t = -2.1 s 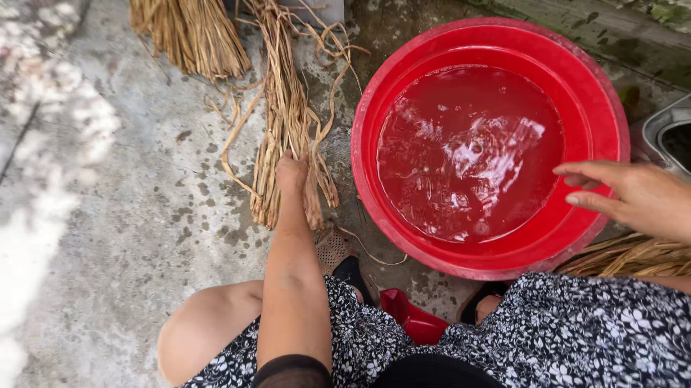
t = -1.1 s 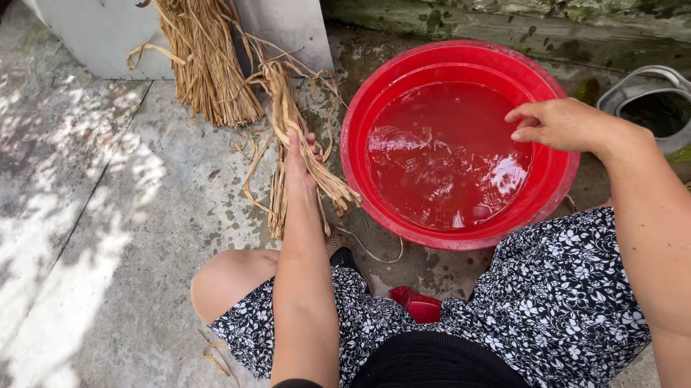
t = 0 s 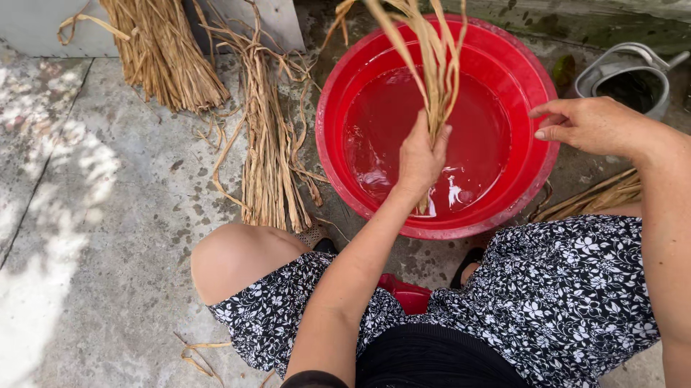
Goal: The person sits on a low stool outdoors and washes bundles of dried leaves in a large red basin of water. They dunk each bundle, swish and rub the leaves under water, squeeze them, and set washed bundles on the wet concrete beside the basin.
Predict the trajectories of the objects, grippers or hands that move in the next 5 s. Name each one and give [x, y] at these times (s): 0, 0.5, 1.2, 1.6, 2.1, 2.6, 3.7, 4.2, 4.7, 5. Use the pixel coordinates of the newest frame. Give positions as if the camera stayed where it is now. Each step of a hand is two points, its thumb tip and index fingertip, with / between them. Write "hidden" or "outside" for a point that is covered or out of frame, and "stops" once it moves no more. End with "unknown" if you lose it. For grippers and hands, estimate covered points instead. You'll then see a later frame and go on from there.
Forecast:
small bundle of dried leaves: [437, 73] [437, 105] [424, 111] [461, 122] [408, 120] [411, 114] [424, 117] [397, 137] [422, 154] [448, 156]
left hand: [448, 127]/[431, 106] [413, 170]/[381, 155] [443, 211]/[431, 205] [426, 194]/[418, 189] [413, 197]/[414, 191] [413, 190]/[410, 186] [425, 178]/[405, 178] [411, 176]/[371, 162] [403, 200]/[394, 187] [400, 212]/[399, 213]
right hand: [539, 136]/[534, 114] [543, 154]/[537, 133] [405, 170]/[414, 159] [450, 165]/[448, 169] [423, 189]/[422, 198] [419, 202]/[417, 201] [434, 188]/[440, 182] [401, 227]/[396, 224] [410, 188]/[411, 183] [388, 168]/[389, 160]

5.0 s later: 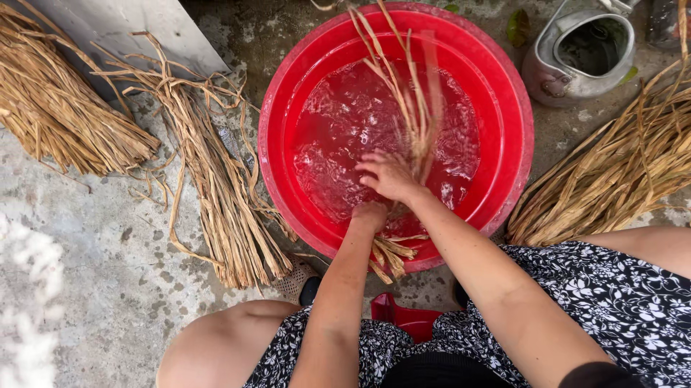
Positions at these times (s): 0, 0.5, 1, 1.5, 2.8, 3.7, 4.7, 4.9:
small bundle of dried leaves: [417, 145] [373, 158] [373, 144] [379, 155] [355, 106] [352, 108] [343, 106] [363, 112]
left hand: [382, 211]/[381, 211] [317, 175]/[299, 151] [340, 184]/[324, 170] [363, 188]/[353, 188] [360, 160]/[378, 170] [357, 159]/[377, 161] [353, 158]/[373, 155] [362, 155]/[381, 157]
right hand: [358, 177]/[356, 166] [408, 147]/[416, 149] [432, 142]/[438, 137] [415, 185]/[427, 160] [371, 171]/[368, 187] [382, 150]/[386, 139] [368, 151]/[363, 149] [410, 138]/[403, 152]

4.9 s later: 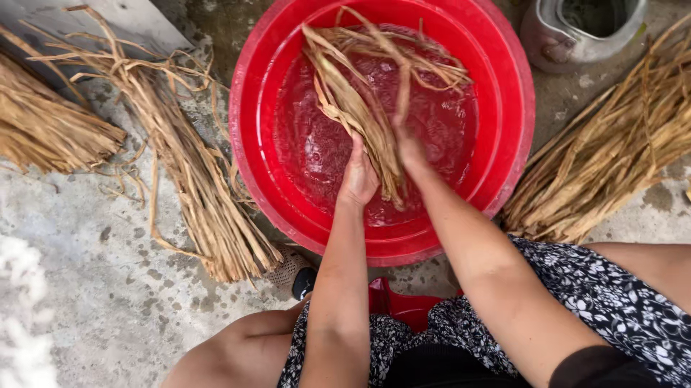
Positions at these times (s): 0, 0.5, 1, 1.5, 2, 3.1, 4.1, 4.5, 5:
small bundle of dried leaves: [348, 86] [302, 92] [287, 100] [292, 105] [293, 112] [324, 117] [319, 112] [347, 102] [379, 116]
left hand: [349, 135]/[370, 134] [312, 136]/[338, 121] [309, 134]/[337, 118] [310, 137]/[339, 128] [356, 165]/[335, 145] [334, 133]/[351, 122] [314, 130]/[341, 113] [364, 119]/[368, 121] [415, 177]/[402, 159]
right hand: [400, 113]/[393, 128] [322, 149]/[343, 112] [312, 160]/[327, 126] [307, 162]/[323, 127] [321, 159]/[326, 133] [326, 159]/[327, 127] [331, 140]/[334, 115] [364, 122]/[370, 103] [368, 130]/[395, 111]

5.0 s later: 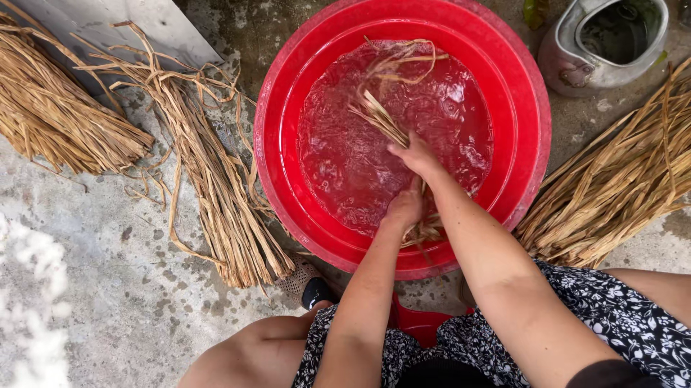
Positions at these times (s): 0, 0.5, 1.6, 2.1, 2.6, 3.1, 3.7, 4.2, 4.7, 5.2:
small bundle of dried leaves: [394, 131] [345, 147] [355, 149] [413, 167] [399, 202] [409, 208] [415, 211] [362, 172] [337, 164] [339, 157]
left hand: [428, 192]/[415, 174] [336, 140]/[358, 137] [343, 146]/[362, 142] [407, 187]/[407, 159] [349, 137]/[363, 136] [356, 143]/[383, 142] [345, 157]/[367, 153] [328, 79]/[336, 82] [308, 155]/[335, 138] [321, 151]/[344, 137]
right hand: [384, 144]/[411, 127] [337, 163]/[338, 141] [359, 167]/[356, 149] [393, 120]/[397, 121] [361, 157]/[353, 157] [369, 154]/[365, 137] [352, 172]/[344, 156] [455, 83]/[430, 85] [322, 181]/[327, 162] [328, 168]/[322, 150]

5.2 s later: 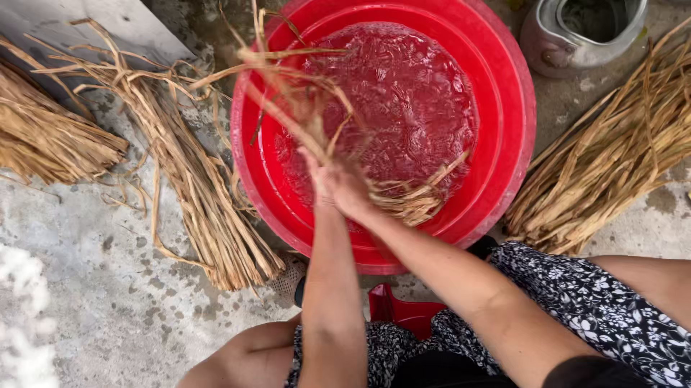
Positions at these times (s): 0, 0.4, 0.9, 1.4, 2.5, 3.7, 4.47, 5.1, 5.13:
small bundle of dried leaves: [324, 151] [331, 128] [351, 120] [339, 139] [373, 107] [375, 111] [385, 107] [375, 96] [376, 95]
left hand: [306, 145]/[328, 130] [325, 139]/[349, 131] [312, 132]/[330, 124] [341, 153]/[356, 138] [366, 160]/[334, 156] [353, 141]/[354, 133] [368, 139]/[376, 144] [351, 172]/[335, 172] [348, 171]/[334, 171]
right hand: [314, 163]/[307, 145] [331, 128]/[329, 124] [366, 110]/[361, 102] [328, 168]/[331, 153] [449, 119]/[432, 136] [418, 112]/[416, 123] [420, 132]/[415, 136] [414, 135]/[415, 128] [408, 136]/[409, 131]

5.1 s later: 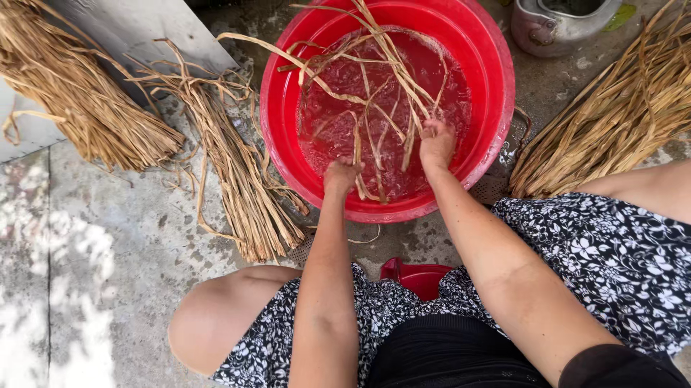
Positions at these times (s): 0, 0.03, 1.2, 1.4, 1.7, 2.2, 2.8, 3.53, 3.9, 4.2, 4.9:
small bundle of dried leaves: [387, 92] [386, 90] [393, 88] [395, 86] [400, 87] [398, 81] [382, 91] [381, 97] [387, 93] [384, 99] [389, 75]
left hand: [366, 161]/[353, 163] [364, 159]/[352, 162] [359, 162]/[355, 166] [346, 160]/[347, 162] [338, 162]/[341, 167] [346, 172]/[353, 194] [329, 156]/[334, 154] [352, 166]/[360, 162] [350, 167]/[357, 166] [342, 154]/[351, 164] [361, 130]/[369, 134]
right hand: [423, 124]/[425, 119] [417, 125]/[419, 121] [367, 119]/[359, 120] [367, 117]/[359, 117] [361, 129]/[349, 144] [400, 102]/[391, 112] [386, 156]/[385, 160] [367, 193]/[374, 196] [387, 169]/[384, 166] [351, 177]/[354, 182] [355, 134]/[366, 149]

